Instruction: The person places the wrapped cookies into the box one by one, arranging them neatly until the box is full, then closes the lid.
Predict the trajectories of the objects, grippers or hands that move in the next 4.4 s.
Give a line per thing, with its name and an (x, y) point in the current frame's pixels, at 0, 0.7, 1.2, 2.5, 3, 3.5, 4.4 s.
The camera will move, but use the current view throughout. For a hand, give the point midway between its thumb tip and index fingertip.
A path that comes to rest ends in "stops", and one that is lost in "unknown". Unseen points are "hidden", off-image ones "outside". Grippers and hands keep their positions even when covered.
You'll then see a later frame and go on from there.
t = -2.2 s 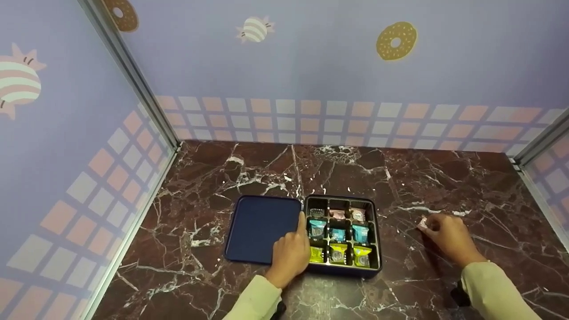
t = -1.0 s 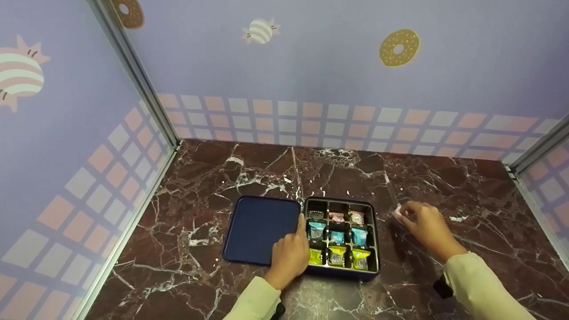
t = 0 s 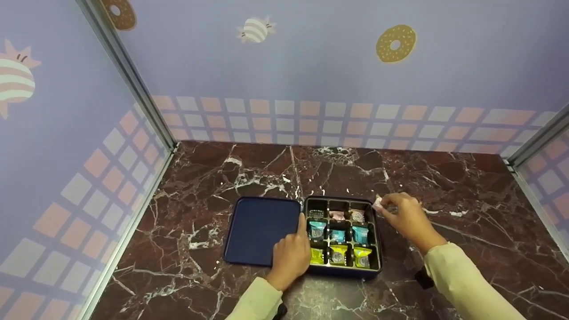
pink wrapped cookie: (378, 204) (357, 204) (338, 208) (316, 207) stops
right hand: (375, 204) (354, 205) (335, 208) (314, 208) (314, 207) (312, 209) (327, 206)

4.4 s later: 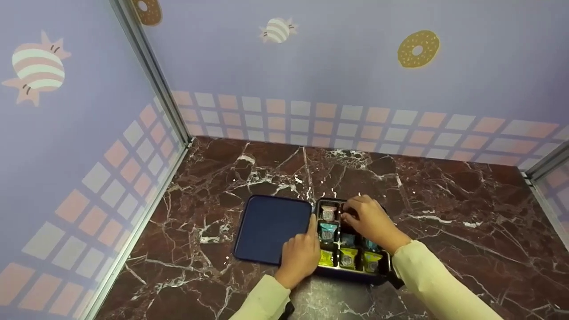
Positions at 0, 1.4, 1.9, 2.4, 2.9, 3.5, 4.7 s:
dark blue square box lid: (274, 230) (274, 230) (272, 229) (271, 215) (272, 207) (287, 203) (326, 205)
left hand: (313, 219) (300, 249) (294, 253) (284, 232) (272, 219) (275, 221) (312, 232)
right hand: (339, 209) (324, 233) (324, 234) (322, 232) (320, 230) (317, 224) (328, 209)

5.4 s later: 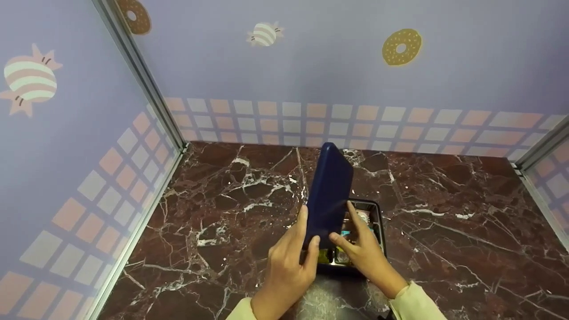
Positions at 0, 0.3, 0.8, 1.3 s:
dark blue square box lid: (329, 196) (335, 197) (343, 205) (346, 220)
left hand: (309, 218) (314, 220) (314, 227) (313, 236)
right hand: (336, 214) (343, 224) (358, 232) (364, 242)

